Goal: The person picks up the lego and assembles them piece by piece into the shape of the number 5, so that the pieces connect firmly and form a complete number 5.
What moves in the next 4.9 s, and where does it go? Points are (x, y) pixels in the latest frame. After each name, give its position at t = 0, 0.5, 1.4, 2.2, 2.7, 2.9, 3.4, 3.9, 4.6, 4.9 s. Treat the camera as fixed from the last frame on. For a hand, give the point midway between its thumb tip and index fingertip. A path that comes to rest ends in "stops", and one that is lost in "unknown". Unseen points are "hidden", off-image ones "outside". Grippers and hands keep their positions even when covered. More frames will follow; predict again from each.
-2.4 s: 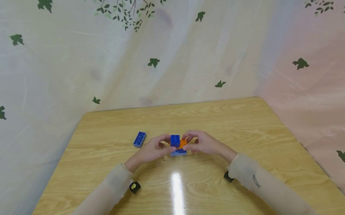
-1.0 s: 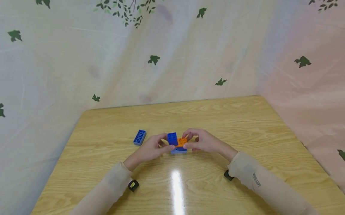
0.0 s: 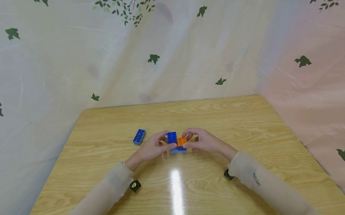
left hand: (176, 140) (176, 141) (178, 142) (177, 143) (174, 139) (166, 137) (144, 132) (136, 137) (139, 139) (140, 139)

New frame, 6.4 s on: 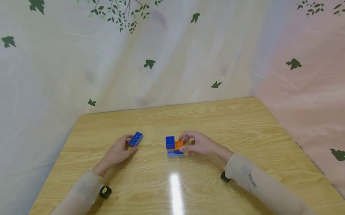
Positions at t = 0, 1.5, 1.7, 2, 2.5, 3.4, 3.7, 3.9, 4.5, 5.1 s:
light blue long lego brick: (136, 139) (142, 134) (144, 133) (149, 135) (151, 139) (152, 138) (153, 136) (155, 134) (164, 133) (171, 136)
left hand: (136, 141) (142, 134) (144, 133) (149, 133) (151, 134) (156, 143) (157, 142) (158, 139) (165, 135) (169, 136)

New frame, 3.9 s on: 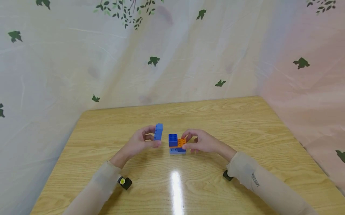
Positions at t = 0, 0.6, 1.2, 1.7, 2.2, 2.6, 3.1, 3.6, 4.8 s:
light blue long lego brick: (158, 132) (168, 131) (175, 134) (176, 135) stops
left hand: (161, 137) (168, 133) (173, 134) (175, 136) (175, 137) (175, 137) (176, 138) (176, 138) (172, 138)

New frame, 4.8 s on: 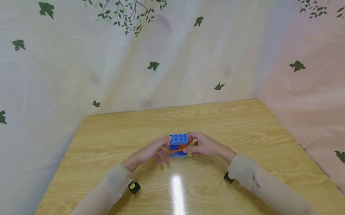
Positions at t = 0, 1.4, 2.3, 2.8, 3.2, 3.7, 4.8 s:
right hand: (185, 147) (184, 147) (185, 147) (186, 147) (185, 147) (184, 147) (186, 139)

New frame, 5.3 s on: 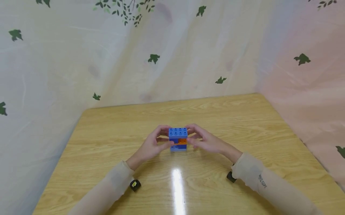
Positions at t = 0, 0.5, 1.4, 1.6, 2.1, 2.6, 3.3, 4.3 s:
orange and blue lego stack: (179, 146) (180, 142) (180, 139) (180, 141) (179, 145) stops
dark blue square lego brick: (175, 141) (174, 132) (173, 124) (174, 127) (173, 131) stops
light blue long lego brick: (178, 133) (177, 123) (177, 116) (176, 119) (176, 125) stops
left hand: (173, 135) (173, 127) (172, 121) (173, 124) (171, 129) stops
right hand: (186, 134) (186, 124) (184, 118) (184, 121) (182, 125) (182, 128) stops

